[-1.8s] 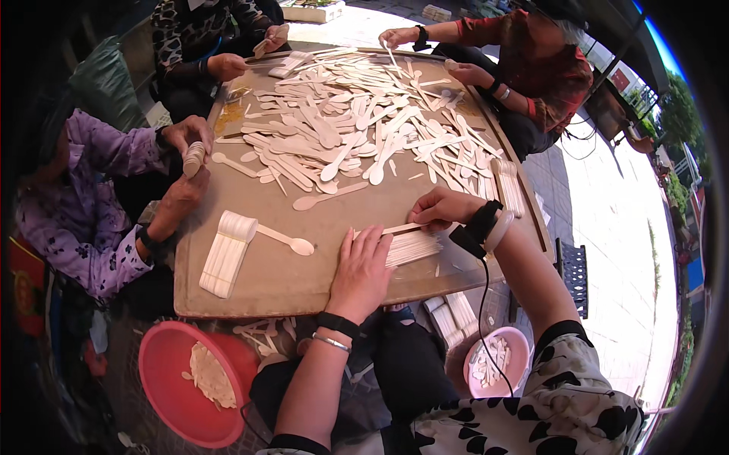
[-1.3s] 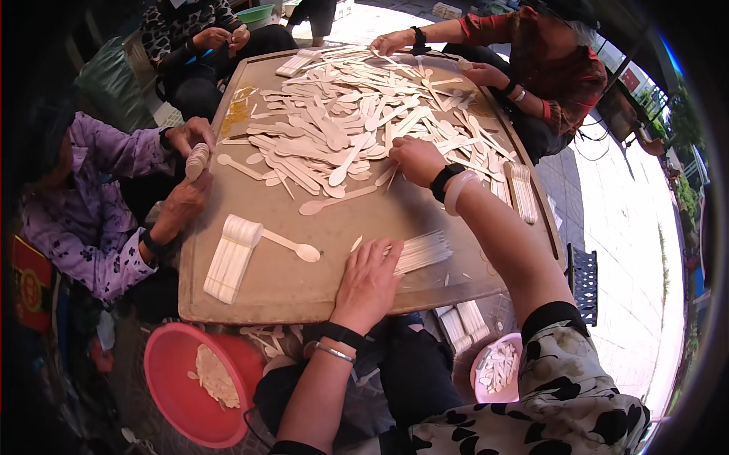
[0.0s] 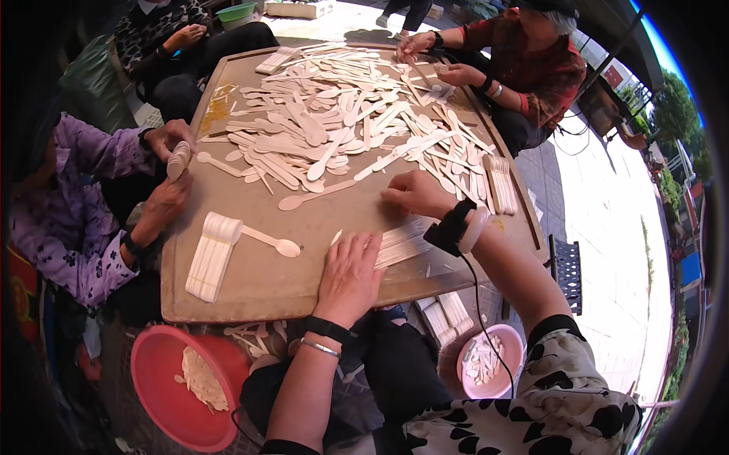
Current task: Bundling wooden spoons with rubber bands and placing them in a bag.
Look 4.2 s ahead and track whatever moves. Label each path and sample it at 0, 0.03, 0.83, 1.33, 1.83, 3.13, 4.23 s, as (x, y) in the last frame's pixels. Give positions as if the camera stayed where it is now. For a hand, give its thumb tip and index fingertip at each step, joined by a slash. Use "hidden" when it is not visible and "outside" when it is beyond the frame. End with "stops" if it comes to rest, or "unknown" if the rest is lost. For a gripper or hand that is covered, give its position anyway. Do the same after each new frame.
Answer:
wooden spoon: (380, 163) (380, 163) (390, 196) hidden hidden hidden hidden
right hand: (385, 200)/(387, 202) (385, 186)/(391, 190) (402, 190)/(409, 206) (392, 186)/(407, 185) (407, 195)/(407, 189) (427, 157)/(426, 157) (424, 180)/(429, 174)

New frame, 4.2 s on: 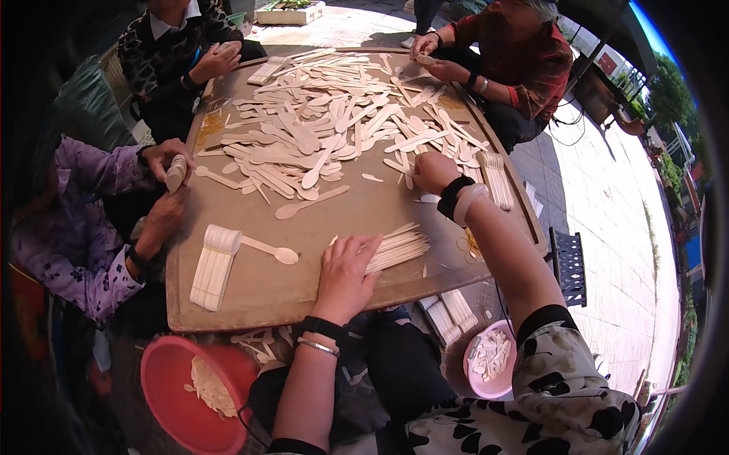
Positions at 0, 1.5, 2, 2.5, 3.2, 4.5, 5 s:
wooden spoon: hidden (404, 163) (381, 204) hidden hidden hidden hidden
wooden spoon: hidden hidden hidden hidden hidden (440, 175) (440, 194)
right hand: (416, 180)/(421, 175) (414, 173)/(416, 173) (410, 209)/(411, 207) (404, 240)/(398, 218) (373, 243)/(378, 205) (437, 175)/(431, 174) (437, 196)/(433, 194)

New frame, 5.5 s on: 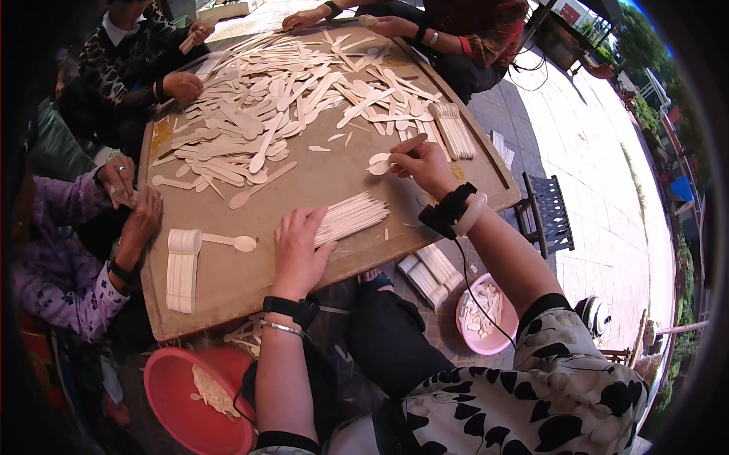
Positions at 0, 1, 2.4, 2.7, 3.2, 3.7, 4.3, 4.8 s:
wooden spoon: hidden hidden hidden hidden (383, 116) (337, 199) hidden hidden
right hand: (393, 160)/(392, 156) (405, 154)/(417, 154) (361, 172)/(354, 168) (392, 117)/(390, 113) (378, 121)/(382, 124) (353, 189)/(353, 186) (371, 120)/(385, 120) (412, 142)/(415, 146)

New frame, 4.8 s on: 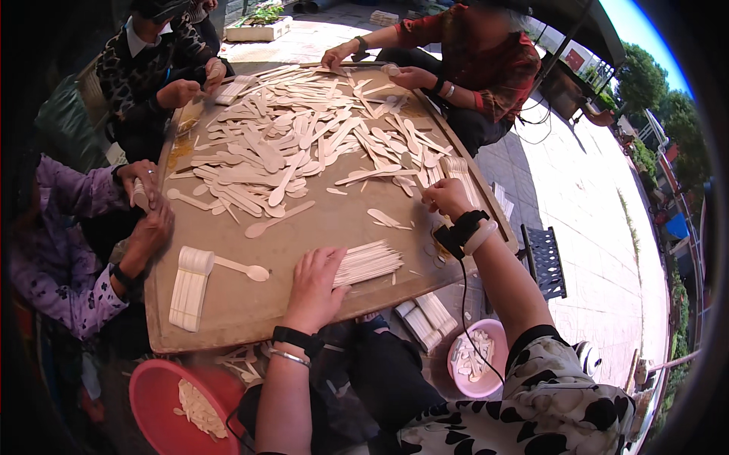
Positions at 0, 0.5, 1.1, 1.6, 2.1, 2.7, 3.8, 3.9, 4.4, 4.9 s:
wooden spoon: (423, 189) (426, 198) (351, 241) hidden hidden hidden hidden hidden hidden hidden
wooden spoon: (368, 175) (368, 175) (368, 175) (359, 177) (373, 176) (355, 243) hidden hidden hidden hidden
wooden spoon: hidden (379, 180) (379, 180) (379, 180) (379, 180) (379, 180) (361, 239) hidden hidden hidden
wooden spoon: hidden hidden hidden hidden hidden hidden (390, 164) (387, 168) (385, 208) (338, 240)
right hand: (425, 196)/(427, 201) (424, 201)/(425, 196) (373, 231)/(373, 234) (367, 179)/(362, 171) (400, 156)/(400, 154) (377, 236)/(375, 233) (401, 179)/(406, 174) (401, 181)/(405, 178) (391, 206)/(393, 203) (368, 233)/(363, 232)

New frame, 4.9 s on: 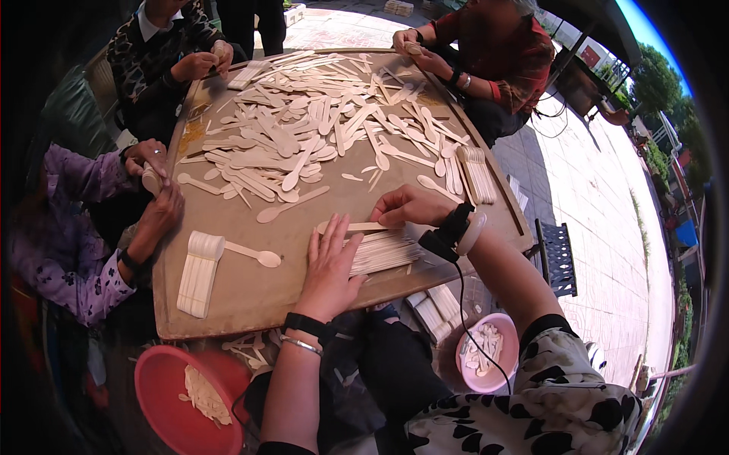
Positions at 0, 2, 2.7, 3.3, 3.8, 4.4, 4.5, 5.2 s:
wooden spoon: hidden (384, 130) (393, 193) hidden hidden hidden hidden hidden
wooden spoon: (301, 165) (301, 165) (301, 165) (301, 165) (310, 160) (359, 206) (349, 202) hidden
right hand: (384, 221)/(378, 219) (384, 151)/(387, 142) (402, 196)/(399, 192) (337, 182)/(330, 178) (329, 162)/(327, 161) (377, 207)/(372, 204) (373, 204)/(367, 202) (358, 219)/(353, 217)

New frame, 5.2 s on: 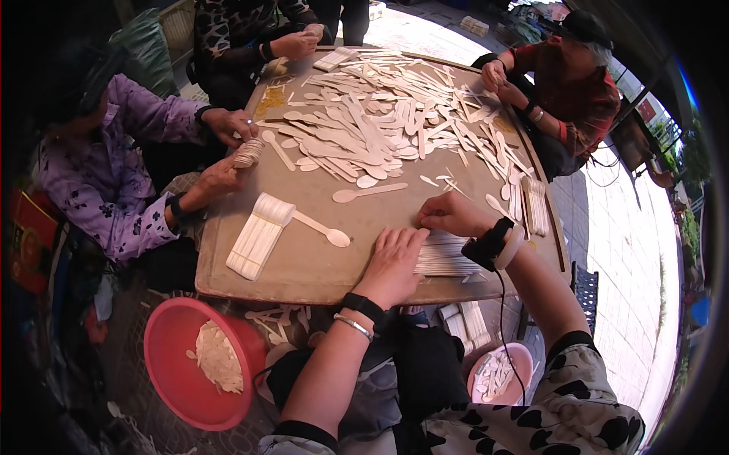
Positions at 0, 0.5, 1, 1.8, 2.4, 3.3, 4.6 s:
stack of wooden spoons: (441, 256) (438, 257) (441, 255) (437, 254) (435, 255) (413, 238) (408, 238)
wooden spoon: hidden hidden (409, 182) (455, 194) (434, 222) hidden hidden
left hand: (419, 273)/(424, 234) (417, 275)/(426, 238) (416, 273)/(425, 235) (416, 275)/(423, 233) (413, 276)/(421, 234) (403, 261)/(406, 216) (408, 258)/(400, 219)
right hand: (425, 221)/(421, 218) (364, 157)/(366, 157) (413, 175)/(416, 174) (468, 197)/(465, 194) (462, 223)/(456, 217) (430, 238)/(436, 208) (411, 234)/(419, 208)

